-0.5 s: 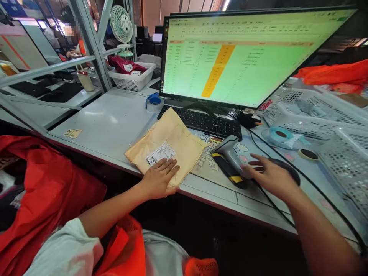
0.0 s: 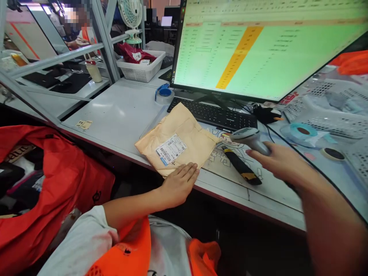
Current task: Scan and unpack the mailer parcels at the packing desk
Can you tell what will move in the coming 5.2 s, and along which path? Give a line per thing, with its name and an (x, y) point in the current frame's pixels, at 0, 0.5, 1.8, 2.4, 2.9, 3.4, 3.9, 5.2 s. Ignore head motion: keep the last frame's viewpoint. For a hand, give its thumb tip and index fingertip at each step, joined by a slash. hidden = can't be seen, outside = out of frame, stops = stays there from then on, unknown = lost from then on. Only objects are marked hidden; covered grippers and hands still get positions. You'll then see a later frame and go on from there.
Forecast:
yellow printed mailer: (175, 143) (172, 144) (175, 148) (173, 143) (178, 168) (187, 161) (185, 159) (167, 152)
grey barcode scanner: (252, 140) (229, 146) hidden (273, 159) stops
black and yellow utility knife: (241, 166) (241, 166) (241, 166) (238, 156) (288, 152) (199, 164) (222, 158) (249, 171)
left hand: (189, 185)/(197, 170) (197, 192)/(200, 172) (171, 155)/(171, 144) (157, 155)/(169, 148) (149, 127)/(143, 116) (171, 142)/(170, 145) (172, 140)/(167, 143) (147, 111)/(147, 110)
right hand: (245, 152)/(252, 154) (232, 152)/(234, 151) (229, 125)/(235, 124) (232, 158)/(233, 149) (277, 155)/(275, 141) (198, 166)/(188, 154) (225, 163)/(218, 152) (190, 187)/(190, 193)

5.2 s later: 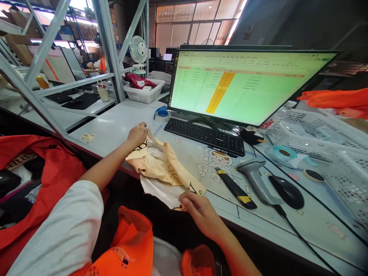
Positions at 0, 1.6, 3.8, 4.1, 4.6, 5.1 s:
white and pale yellow inner pouch: (161, 192) hidden (202, 177) (168, 168) (165, 170) (164, 167)
grey barcode scanner: (259, 180) (259, 180) (259, 180) (259, 180) (253, 174) (222, 182)

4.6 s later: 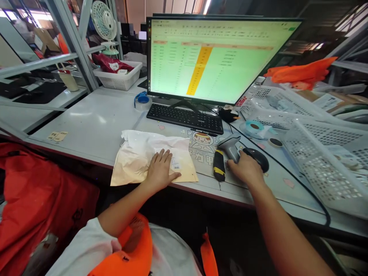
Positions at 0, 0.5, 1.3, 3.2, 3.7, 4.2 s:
grey barcode scanner: (231, 150) (205, 163) hidden (244, 157) (244, 157) (240, 152)
right hand: (229, 159)/(239, 152) (217, 178)/(212, 172) (218, 133)/(218, 127) unknown

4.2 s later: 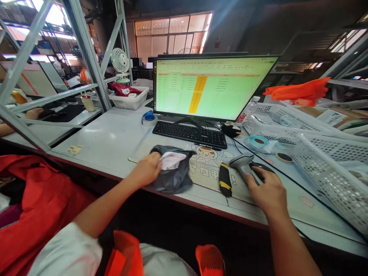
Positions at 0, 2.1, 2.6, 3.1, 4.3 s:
grey barcode scanner: (244, 167) hidden (237, 166) stops
black and yellow utility knife: (225, 180) (225, 180) (224, 176) (223, 172) (224, 162)
dark grey plastic mailer: hidden (179, 171) (176, 167) (155, 148) (154, 163)
right hand: (246, 173)/(250, 167) (222, 146)/(222, 140) (200, 141)/(205, 138) (216, 174)/(222, 166) (220, 170)/(218, 165)

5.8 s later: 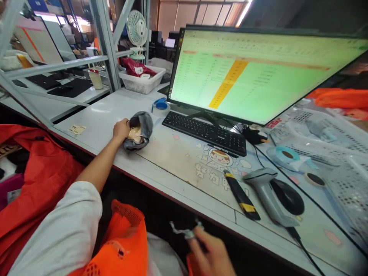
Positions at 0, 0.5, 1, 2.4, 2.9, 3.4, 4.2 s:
dark grey plastic mailer: (139, 130) (168, 165) (176, 177) (154, 157) (137, 152) stops
clear plastic bag: (136, 136) (167, 169) (178, 185) (233, 173) (201, 191) (195, 166) (196, 175)
folded pale yellow pouch: (136, 136) (166, 170) (178, 185) (250, 174) (213, 176) (185, 168) (186, 172)
left hand: (132, 124)/(132, 126) (160, 143)/(159, 147) (171, 158)/(168, 164) (144, 128)/(139, 127) (205, 198)/(209, 163) (175, 145)/(170, 151) (168, 148)/(170, 148)

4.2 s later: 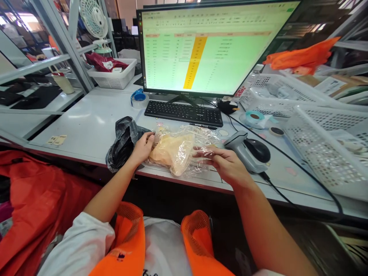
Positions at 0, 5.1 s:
right hand: (204, 153)/(197, 155) (176, 96)/(181, 96)

